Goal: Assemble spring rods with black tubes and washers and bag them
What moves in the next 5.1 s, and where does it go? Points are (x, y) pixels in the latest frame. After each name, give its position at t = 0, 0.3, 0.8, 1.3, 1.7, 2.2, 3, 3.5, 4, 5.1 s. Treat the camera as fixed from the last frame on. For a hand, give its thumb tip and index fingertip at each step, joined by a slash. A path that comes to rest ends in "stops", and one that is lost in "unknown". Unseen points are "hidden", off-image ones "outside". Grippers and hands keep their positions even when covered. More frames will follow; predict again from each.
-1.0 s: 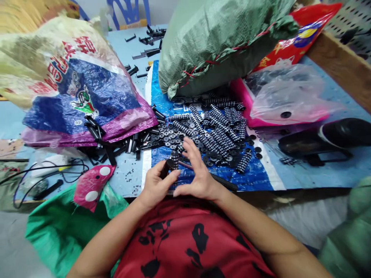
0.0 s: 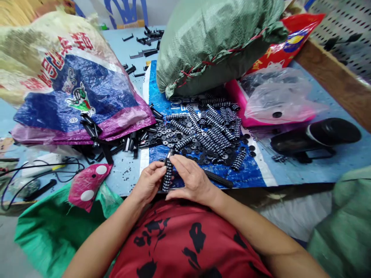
small hammer with yellow tip: (204, 173) (189, 165) (174, 174) (184, 171) (184, 170) (184, 170) (184, 170) (184, 170) (184, 170) (168, 172)
black plastic tube piece: (164, 171) (152, 167) (147, 166) (112, 210) hidden hidden hidden hidden hidden hidden
black-and-white washer stack rod: (168, 175) (153, 170) (130, 190) (96, 222) hidden hidden hidden hidden hidden hidden
black plastic tube piece: hidden hidden hidden hidden hidden (96, 143) (170, 160) (163, 160) (165, 174) (146, 165)
black-and-white washer stack rod: (180, 127) (180, 127) (180, 127) (180, 127) (177, 126) (189, 135) (180, 157) (173, 170) (169, 173) hidden
left hand: (166, 168)/(165, 167) (156, 170)/(153, 166) (160, 171)/(150, 168) (123, 205)/(120, 197) (130, 141)/(125, 143) (107, 139)/(105, 135) (182, 165)/(176, 163) (162, 157)/(170, 163) (167, 165)/(171, 166) (157, 171)/(149, 167)
right hand: (169, 196)/(173, 160) (193, 169)/(192, 166) (178, 179)/(173, 174) (186, 175)/(185, 169) (184, 137)/(185, 134) (192, 133)/(193, 128) (187, 145)/(173, 149) (170, 187)/(176, 154) (169, 194)/(173, 158) (175, 176)/(170, 170)

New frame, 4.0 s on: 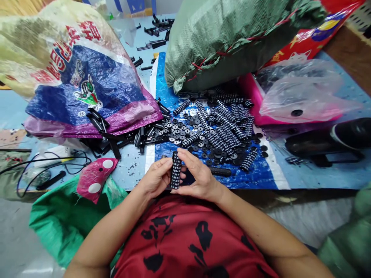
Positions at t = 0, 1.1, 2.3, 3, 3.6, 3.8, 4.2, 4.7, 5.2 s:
small hammer with yellow tip: (208, 170) (173, 170) (177, 162) (177, 162) (177, 162) (177, 162) (177, 162) (191, 160) (181, 163)
black plastic tube piece: (171, 171) (151, 161) hidden hidden hidden hidden hidden hidden hidden
black plastic tube piece: hidden hidden hidden (158, 161) (163, 162) (165, 158) (164, 168) (148, 155) (161, 160)
black-and-white washer stack rod: (181, 107) (181, 107) hidden (187, 158) (169, 159) (168, 170) (170, 172) (151, 162) hidden
left hand: (174, 163)/(177, 164) (163, 168)/(154, 164) unknown
right hand: (174, 191)/(180, 155) (181, 174)/(176, 168) (179, 108)/(177, 109) (188, 138)/(175, 145) (171, 184)/(175, 149) (169, 187)/(174, 154) (167, 189)/(173, 155) (190, 164)/(189, 161) (188, 167)/(188, 168)

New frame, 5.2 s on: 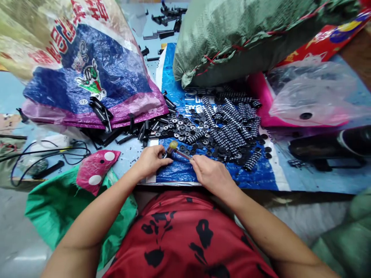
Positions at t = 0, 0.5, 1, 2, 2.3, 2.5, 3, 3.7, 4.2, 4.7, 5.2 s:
small hammer with yellow tip: (191, 158) (190, 173) (190, 162) (196, 163) (196, 163) (196, 163) (196, 163) (196, 163) (197, 160) (187, 168) (191, 169)
black plastic tube piece: hidden hidden (127, 121) (182, 149) (169, 150) (173, 153) (178, 159) (176, 166) (160, 155) (148, 167) (134, 182)
black-and-white washer stack rod: hidden hidden hidden (196, 163) (201, 166) (207, 162) (188, 158) (181, 169) (162, 159) hidden hidden
left hand: (172, 161)/(164, 157) (156, 170)/(149, 168) (134, 125)/(130, 126) (194, 150)/(190, 153) (175, 148)/(175, 150) (180, 154)/(178, 157) (190, 163)/(185, 163) (186, 164)/(182, 162) (163, 158)/(160, 154) unknown
right hand: (194, 163)/(193, 164) (191, 176)/(189, 173) (192, 162)/(194, 156) (197, 159)/(190, 158) (205, 148)/(187, 157) (212, 144)/(193, 149) (185, 183)/(200, 146) (176, 185)/(189, 156) (195, 164)/(194, 161) (188, 171)/(184, 166) (192, 172)/(190, 166)

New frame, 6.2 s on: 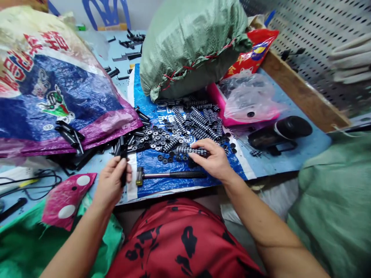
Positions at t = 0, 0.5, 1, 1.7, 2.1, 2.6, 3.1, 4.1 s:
small hammer with yellow tip: (172, 175) (172, 175) (172, 175) (167, 176) (165, 176) (179, 171) (162, 188) (174, 174)
black plastic tube piece: (123, 164) (149, 173) (159, 171) (157, 180) (140, 178) (144, 170) (144, 169) hidden
black-and-white washer stack rod: (192, 151) (184, 173) (168, 168) (162, 181) (144, 181) hidden hidden hidden
left hand: (123, 161)/(118, 159) (155, 168)/(154, 169) (174, 173)/(169, 173) (163, 174)/(165, 173) (144, 176)/(141, 173) (150, 175)/(144, 173) (152, 175)/(141, 173) (114, 146)/(113, 146)
right hand: (193, 152)/(194, 147) (186, 150)/(175, 160) (170, 181)/(168, 152) (159, 198)/(164, 169) (164, 180)/(165, 173) (177, 176)/(172, 170) (163, 193)/(164, 191) (202, 143)/(204, 139)

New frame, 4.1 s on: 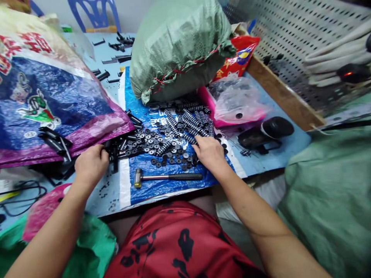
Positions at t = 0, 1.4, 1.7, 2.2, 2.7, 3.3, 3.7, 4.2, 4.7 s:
small hammer with yellow tip: (169, 177) (169, 177) (169, 177) (169, 177) (165, 174) (156, 181) (157, 189) (164, 181) (164, 181)
black plastic tube piece: (106, 148) (158, 174) (149, 176) (152, 183) (124, 173) (129, 177) (128, 179) hidden hidden
black-and-white washer stack rod: (191, 140) (166, 169) (157, 184) (157, 186) (127, 177) hidden hidden hidden hidden
black plastic tube piece: hidden hidden hidden hidden hidden hidden hidden (106, 166) (96, 165)
left hand: (105, 151)/(104, 151) (170, 178)/(166, 173) (157, 175)/(158, 178) (156, 177)/(159, 174) (132, 176)/(130, 171) (140, 183)/(131, 180) (127, 190)/(120, 190) (119, 167)/(114, 170) (107, 175)/(95, 182)
right hand: (195, 145)/(197, 141) (170, 166)/(159, 158) (158, 202)/(162, 166) (154, 204)/(158, 173) (166, 176)/(167, 176) (156, 186)/(153, 181) (160, 193)/(157, 188) (169, 176)/(170, 168) (198, 145)/(198, 137)

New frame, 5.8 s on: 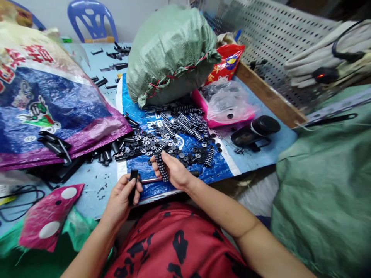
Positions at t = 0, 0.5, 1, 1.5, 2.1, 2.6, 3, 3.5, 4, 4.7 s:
small hammer with yellow tip: (159, 179) (159, 179) (159, 179) (159, 179) (161, 171) (161, 177) (159, 182) (158, 180) (164, 177) (164, 177)
black plastic tube piece: (133, 184) (153, 169) (143, 172) (144, 184) (138, 172) (139, 170) (131, 174) hidden hidden hidden
black-and-white washer stack rod: (162, 167) (160, 166) (148, 183) (145, 185) (138, 175) hidden hidden hidden hidden hidden
black plastic tube piece: hidden hidden hidden hidden hidden hidden hidden hidden (103, 148) (123, 169)
black-and-white washer stack rod: hidden hidden hidden hidden hidden hidden hidden hidden (188, 126) (173, 167)
left hand: (139, 178)/(137, 178) (163, 173)/(158, 168) (140, 169)/(150, 177) (146, 179)/(149, 175) (143, 175)/(138, 173) (145, 177)/(134, 175) (130, 184)/(120, 184) (115, 146)/(108, 158) (112, 153)/(107, 157) (123, 166)/(122, 168)
right hand: (162, 150)/(152, 159) (163, 157)/(152, 159) (151, 202)/(152, 168) (146, 204)/(149, 172) (164, 174)/(162, 170) (158, 184)/(153, 177) (161, 187)/(157, 181) (161, 177)/(162, 170) (190, 132)/(192, 129) (172, 150)/(165, 159)

